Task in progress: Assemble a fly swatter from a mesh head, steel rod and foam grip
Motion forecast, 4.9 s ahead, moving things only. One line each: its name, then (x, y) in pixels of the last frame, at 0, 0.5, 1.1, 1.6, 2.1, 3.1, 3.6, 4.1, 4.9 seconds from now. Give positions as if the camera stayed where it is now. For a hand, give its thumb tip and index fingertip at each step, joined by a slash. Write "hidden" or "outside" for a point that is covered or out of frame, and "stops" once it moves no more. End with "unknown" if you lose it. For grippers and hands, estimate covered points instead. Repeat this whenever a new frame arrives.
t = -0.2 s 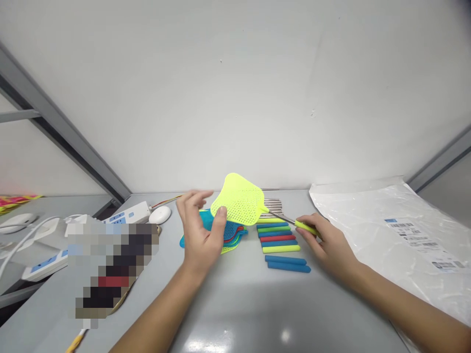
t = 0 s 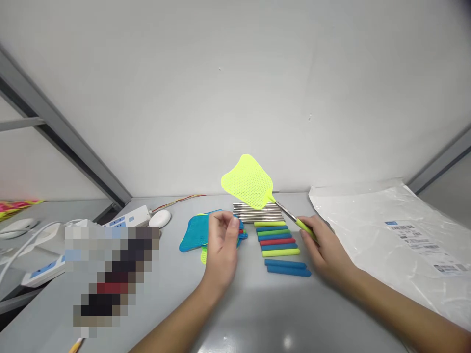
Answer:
neon green telescopic fly swatter: (273, 200) (246, 221) (250, 224) (253, 224) (249, 231) (236, 225) (225, 216) (228, 215) (214, 214)
left hand: (234, 218)/(234, 219) (232, 210)/(239, 213) (239, 214)/(238, 229) (244, 215)/(254, 221) (255, 226)/(267, 227) (230, 213)/(247, 224) (221, 204)/(229, 213) (241, 215)/(252, 224) (257, 224)/(271, 231)
right hand: (303, 232)/(294, 222) (292, 256)/(283, 243) (295, 254)/(288, 251) (298, 255)/(292, 250) (305, 251)/(298, 249) (297, 254)/(286, 244) (301, 248)/(292, 240) (298, 250)/(289, 242) (296, 250)/(290, 244)

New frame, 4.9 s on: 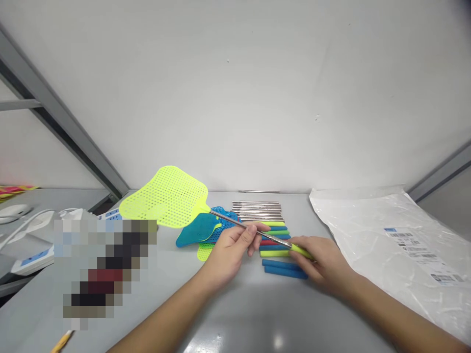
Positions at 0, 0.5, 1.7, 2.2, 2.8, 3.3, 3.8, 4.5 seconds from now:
neon green telescopic fly swatter: (213, 212) (226, 232) (208, 217) (193, 211) (185, 222) (180, 205) (192, 220) (181, 203)
left hand: (257, 224)/(270, 232) (271, 238)/(281, 260) (235, 217)/(250, 224) (219, 206)/(226, 212) (256, 221)/(259, 227) (231, 208)/(238, 214) (261, 227)/(271, 239) (234, 207)/(239, 210)
right hand: (294, 252)/(288, 246) (292, 255)/(285, 249) (298, 245)/(294, 243) (301, 239)/(293, 233) (300, 233)/(293, 231) (300, 231)/(294, 228) (296, 239)/(294, 238) (308, 227)/(305, 224)

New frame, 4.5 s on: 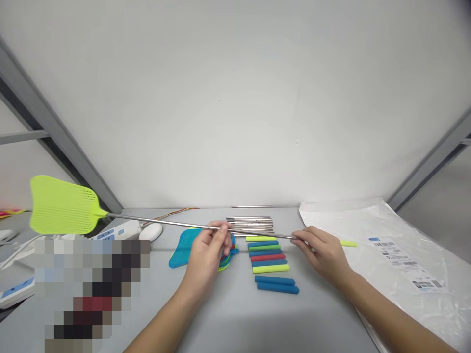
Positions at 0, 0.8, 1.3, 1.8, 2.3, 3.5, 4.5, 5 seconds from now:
neon green telescopic fly swatter: (177, 224) (157, 218) (154, 220) (155, 221) (157, 226) (152, 230) (138, 231) (131, 237)
left hand: (226, 226)/(231, 228) (208, 218)/(215, 224) (198, 215)/(204, 222) (188, 215)/(201, 221) (207, 220)/(220, 225) (227, 225)/(235, 239) (232, 231)/(238, 234) (243, 238)/(243, 241)
right hand: (297, 242)/(294, 239) (295, 243)/(298, 245) (304, 232)/(311, 235) (306, 230)/(318, 241) (307, 227)/(319, 238) (306, 227)/(320, 239) (303, 238)/(306, 245) (299, 239)/(308, 250)

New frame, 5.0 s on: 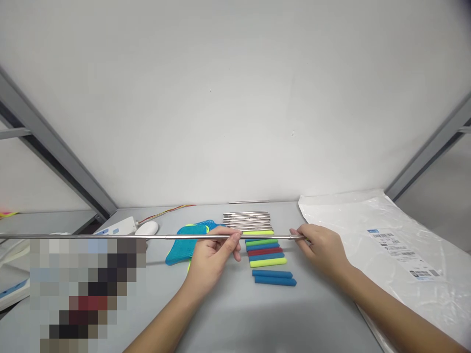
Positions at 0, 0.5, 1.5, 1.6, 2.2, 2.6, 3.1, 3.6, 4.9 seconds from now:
neon green telescopic fly swatter: (121, 236) (147, 250) (146, 242) (144, 247) (147, 271) (145, 269) (157, 229) (156, 231) (161, 254)
left hand: (238, 234)/(239, 236) (255, 247)/(256, 248) (253, 245)/(255, 244) (254, 246)/(255, 242) (258, 255)/(257, 254) (261, 256)/(260, 253) (222, 223)/(227, 225) (231, 227)/(231, 229) (248, 241)/(253, 244)
right hand: (296, 233)/(305, 244) (288, 242)/(293, 253) (291, 243)/(293, 252) (292, 242)/(295, 250) (292, 242)/(298, 249) (291, 243)/(298, 250) (305, 220)/(315, 230) (306, 220)/(317, 232) (289, 243)/(300, 253)

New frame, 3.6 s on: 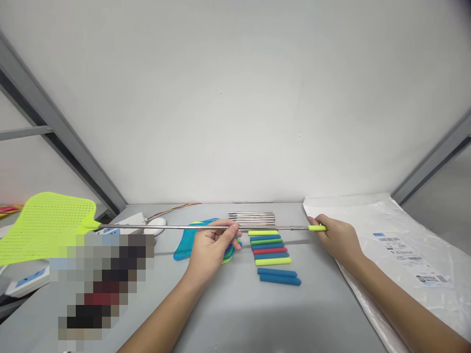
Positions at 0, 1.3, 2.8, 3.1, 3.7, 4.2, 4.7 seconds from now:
neon green telescopic fly swatter: (166, 227) (171, 248) (217, 248) (218, 242) (230, 228) (236, 216) (237, 214)
left hand: (238, 224)/(238, 226) (254, 239)/(258, 242) (263, 247)/(263, 249) (257, 239)/(260, 240) (238, 230)/(248, 228) (199, 213)/(208, 222) (188, 209)/(194, 216)
right hand: (310, 220)/(321, 233) (294, 242)/(304, 253) (290, 249)/(299, 257) (292, 251)/(296, 257) (295, 243)/(303, 252) (297, 237)/(307, 248) (299, 236)/(309, 246)

